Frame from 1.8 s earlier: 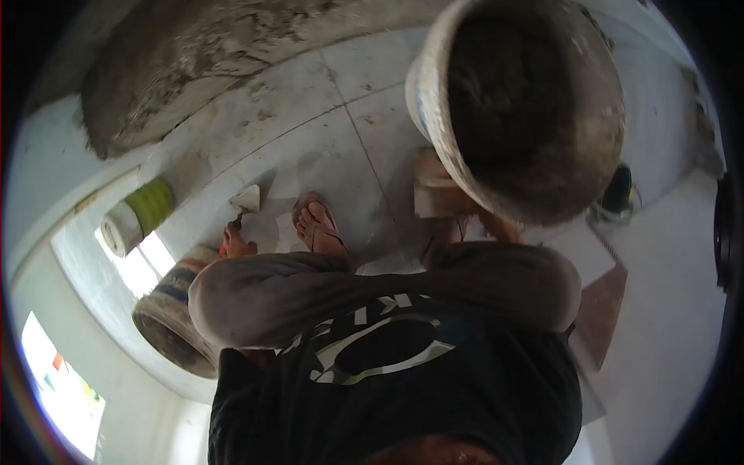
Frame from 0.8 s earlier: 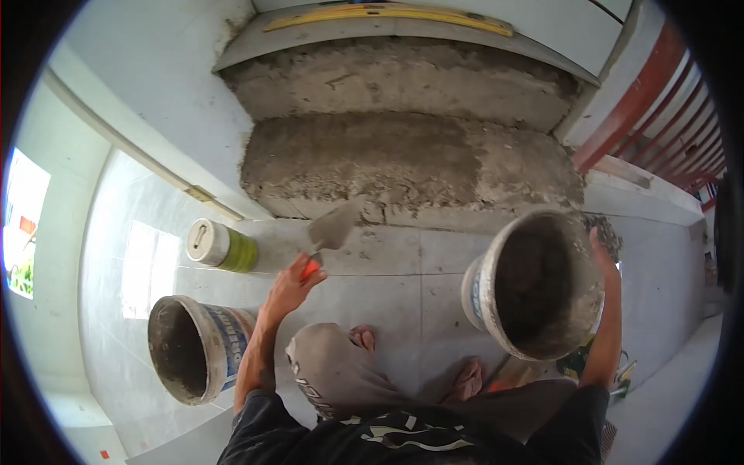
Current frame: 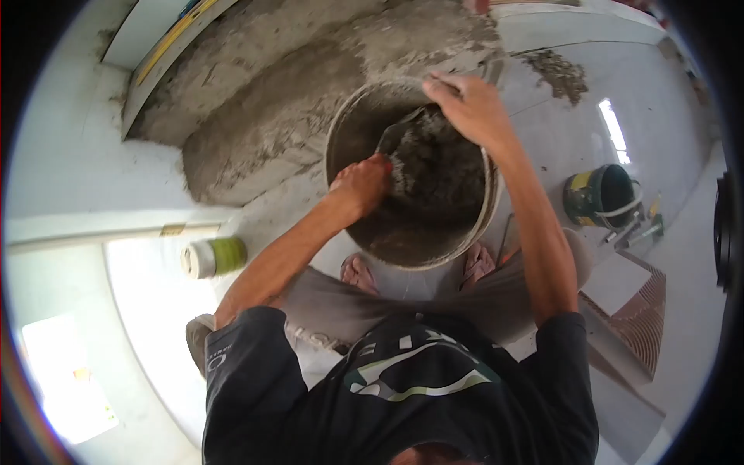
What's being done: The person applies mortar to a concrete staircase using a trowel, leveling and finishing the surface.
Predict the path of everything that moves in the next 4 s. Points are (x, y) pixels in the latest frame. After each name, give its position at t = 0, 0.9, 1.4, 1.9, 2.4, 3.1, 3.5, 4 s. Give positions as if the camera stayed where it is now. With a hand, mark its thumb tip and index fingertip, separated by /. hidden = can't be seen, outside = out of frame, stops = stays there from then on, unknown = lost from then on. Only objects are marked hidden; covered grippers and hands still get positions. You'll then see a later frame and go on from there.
pointed trowel with orange handle: (393, 142) (391, 200) (434, 191) (351, 185) (264, 90) (386, 116) (393, 157) (406, 192)
mortar-coated bucket of wet mortar: (413, 174) (405, 176) (395, 163) (366, 154) (377, 147) (409, 156) (402, 168) (383, 180)
left hand: (386, 171)/(374, 164) (375, 229)/(373, 215) (423, 219)/(420, 208) (341, 204)/(342, 212) (276, 105)/(269, 112) (375, 127)/(372, 121) (364, 181)/(369, 161) (391, 217)/(389, 207)
right hand: (429, 85)/(435, 77) (415, 92)/(418, 89) (401, 76)/(405, 75) (408, 71)/(420, 70) (418, 74)/(416, 63) (450, 81)/(452, 67) (414, 88)/(411, 76) (388, 107)/(385, 94)

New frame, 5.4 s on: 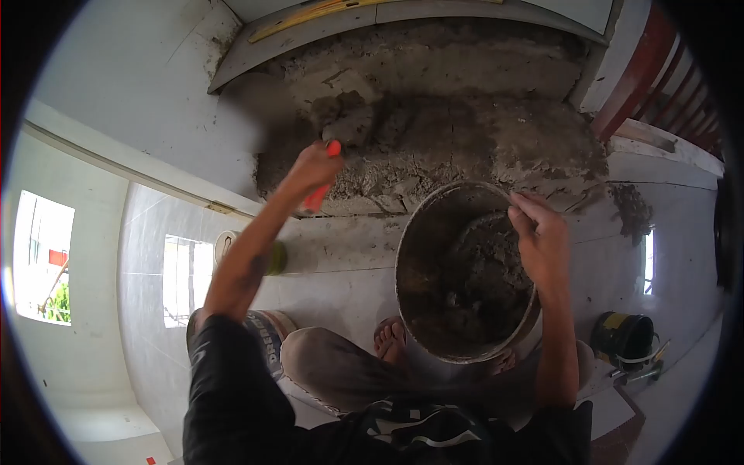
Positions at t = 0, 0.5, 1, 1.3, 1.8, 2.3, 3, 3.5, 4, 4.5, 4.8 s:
pointed trowel with orange handle: (342, 135) (320, 118) (360, 94) (361, 139) (349, 222) (471, 315) (478, 295) (304, 162) (298, 167) (307, 213) (371, 193)
mortar-coated bucket of wet mortar: (470, 272) (486, 268) (497, 275) (495, 277) (500, 289) (516, 305) (523, 276) (508, 264) (500, 273) (523, 279) (519, 276)
left hand: (340, 165)/(336, 164) (329, 151)/(324, 148) (336, 115)/(339, 103) (338, 157)/(343, 144) (345, 232)/(348, 209) (460, 333)/(449, 321) (460, 303)/(438, 312) (297, 178)/(295, 171) (302, 189)/(298, 177) (302, 224)/(316, 238) (371, 218)/(383, 227)
right hand: (516, 208)/(518, 195) (539, 202)/(538, 189) (549, 208)/(547, 193) (553, 212)/(551, 197) (554, 226)/(556, 206) (559, 243)/(561, 223) (595, 223)/(596, 205) (579, 207)/(579, 190) (565, 212)/(565, 192) (596, 233)/(597, 213) (593, 228)/(596, 209)

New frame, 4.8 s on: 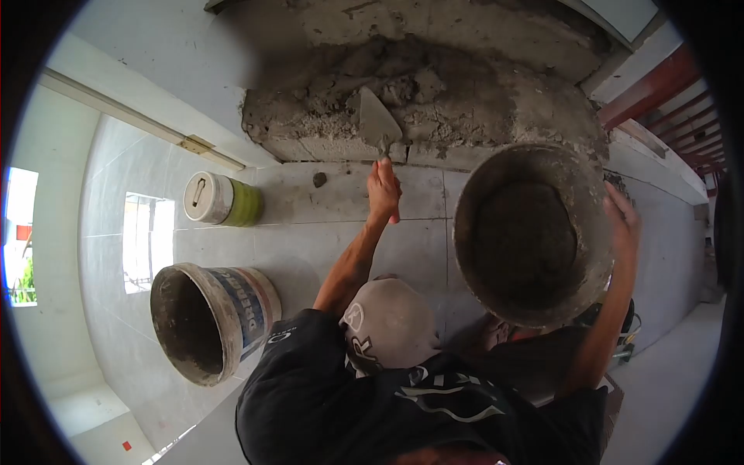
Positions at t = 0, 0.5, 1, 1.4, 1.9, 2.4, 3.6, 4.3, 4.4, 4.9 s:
pointed trowel with orange handle: (380, 134) (444, 184) (506, 256) (507, 290) (524, 293) (386, 98) (403, 146) (345, 85) (369, 75) (510, 207)
mortar-coated bucket of wet mortar: (534, 235) (537, 241) (547, 256) (547, 255) (538, 248) (534, 234) (536, 234) (529, 238) (533, 238) (538, 257)
left hand: (379, 161)/(388, 172) (431, 219)/(416, 206) (497, 264)/(487, 250) (506, 293)/(493, 292) (522, 302)/(493, 315) (381, 114)/(362, 107) (396, 175)/(388, 179) (348, 104)/(332, 122) (367, 102)/(348, 121) (498, 222)/(499, 211)
right hand: (609, 198)/(610, 183) (599, 198)/(599, 182) (589, 202)/(588, 183) (583, 198)/(582, 181) (591, 188)/(589, 172) (600, 187)/(598, 172) (609, 199)/(610, 184) (587, 183)/(586, 167) (589, 182)/(589, 166) (587, 206)/(588, 181)

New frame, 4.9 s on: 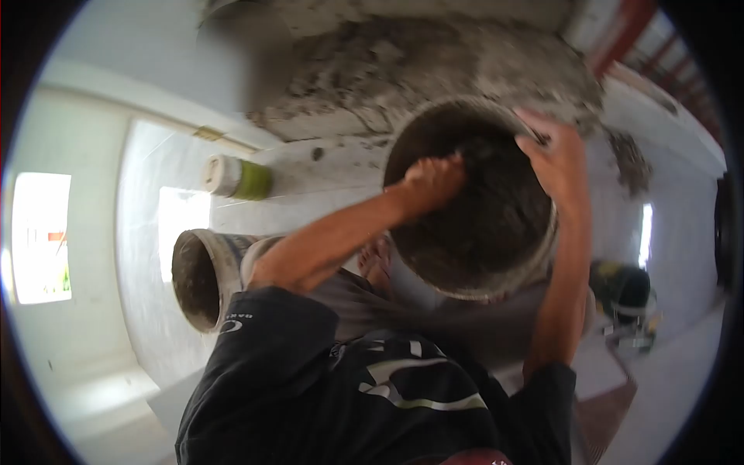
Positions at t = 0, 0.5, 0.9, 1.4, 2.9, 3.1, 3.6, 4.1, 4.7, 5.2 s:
pointed trowel with orange handle: (463, 157) (457, 177) (446, 196) (482, 256) (223, 98) (228, 141) (268, 135) (269, 143) (243, 112) (292, 87)
mortar-coated bucket of wet mortar: (471, 198) (475, 204) (477, 211) (491, 208) (435, 171) (447, 176) (491, 191) (443, 186) (418, 179) (434, 176)
left hand: (451, 172)/(451, 161) (450, 205)/(443, 190) (439, 196)/(420, 191) (477, 261)/(460, 262) (237, 120)/(230, 112) (242, 158)/(242, 159) (272, 142)/(287, 147) (276, 157)/(283, 165) (254, 119)/(251, 124) (293, 119)/(291, 127)
right hand: (524, 139)/(524, 112) (529, 139)/(526, 113) (523, 147)/(520, 121) (538, 151)/(538, 124) (501, 108)/(504, 90) (514, 112)/(517, 95) (557, 135)/(563, 118) (506, 121)/(515, 102) (472, 114)/(471, 94) (481, 109)/(483, 90)

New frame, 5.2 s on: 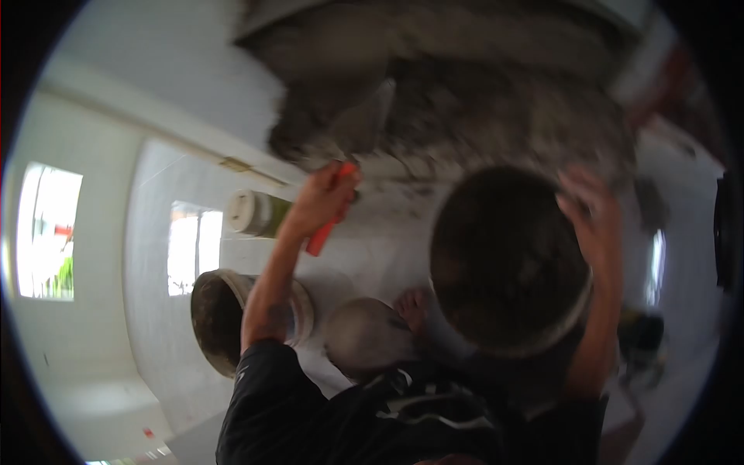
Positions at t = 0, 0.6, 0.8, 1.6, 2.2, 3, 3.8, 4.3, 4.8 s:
pointed trowel with orange handle: (357, 137) (523, 251) (523, 263) (480, 284) (279, 136) (312, 160) (374, 188) (374, 141) (348, 192)
mortar-coated bucket of wet mortar: (511, 260) (532, 274) (538, 272) (518, 240) (530, 244) (551, 257) (527, 259) (525, 251) (526, 252)
left hand: (358, 177)/(352, 184) (507, 253)/(502, 238) (507, 273)/(499, 261) (464, 285)/(450, 297) (280, 150)/(271, 146) (322, 185)/(321, 192) (374, 207)/(380, 218) (370, 174)/(361, 178) (351, 207)/(351, 218)
right hand: (565, 196)/(567, 174) (571, 213)/(573, 192) (569, 212)/(571, 192) (586, 181)/(590, 165) (602, 189)/(608, 174) (616, 210)/(618, 193) (603, 209)/(607, 189) (596, 195)/(602, 178) (602, 201)/(607, 184)

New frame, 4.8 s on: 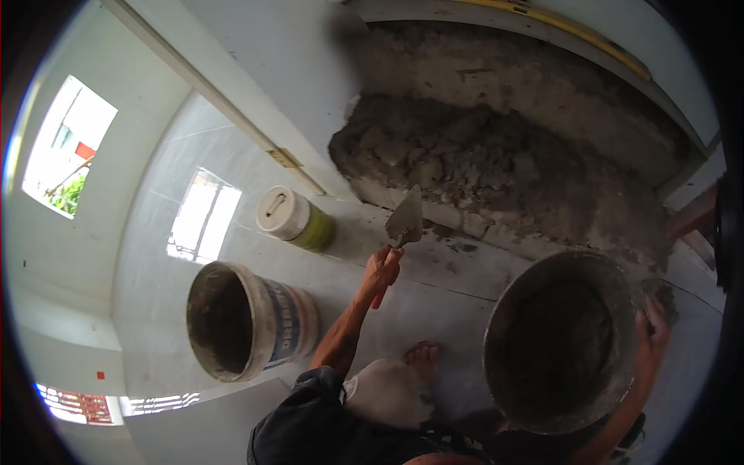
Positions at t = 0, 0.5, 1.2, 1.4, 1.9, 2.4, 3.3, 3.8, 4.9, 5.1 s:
pointed trowel with orange handle: (402, 229) (330, 155) (416, 172) (440, 174) (453, 163) (496, 184) (395, 154) (323, 141) (502, 152) (544, 288)
mortar-coated bucket of wet mortar: (563, 342) (556, 341) (556, 349) (552, 347) (559, 355) (562, 352) (565, 342) (561, 338) (572, 347) (578, 349)
left hand: (401, 247)/(397, 256) (340, 180)/(336, 174) (430, 204)/(421, 190) (451, 214)/(443, 200) (474, 199)/(464, 191) (506, 225)/(496, 216) (399, 157)/(394, 166) (335, 154)/(330, 165) (480, 193)/(472, 194) (520, 307)/(512, 285)
right hand: (643, 312)/(649, 295) (632, 301)/(638, 284) (631, 304)/(636, 285) (626, 300)/(633, 281) (629, 311)/(636, 292) (634, 311)/(641, 292) (641, 304)/(646, 286) (636, 293)/(641, 275) (639, 303)/(644, 286) (642, 304)/(646, 287)

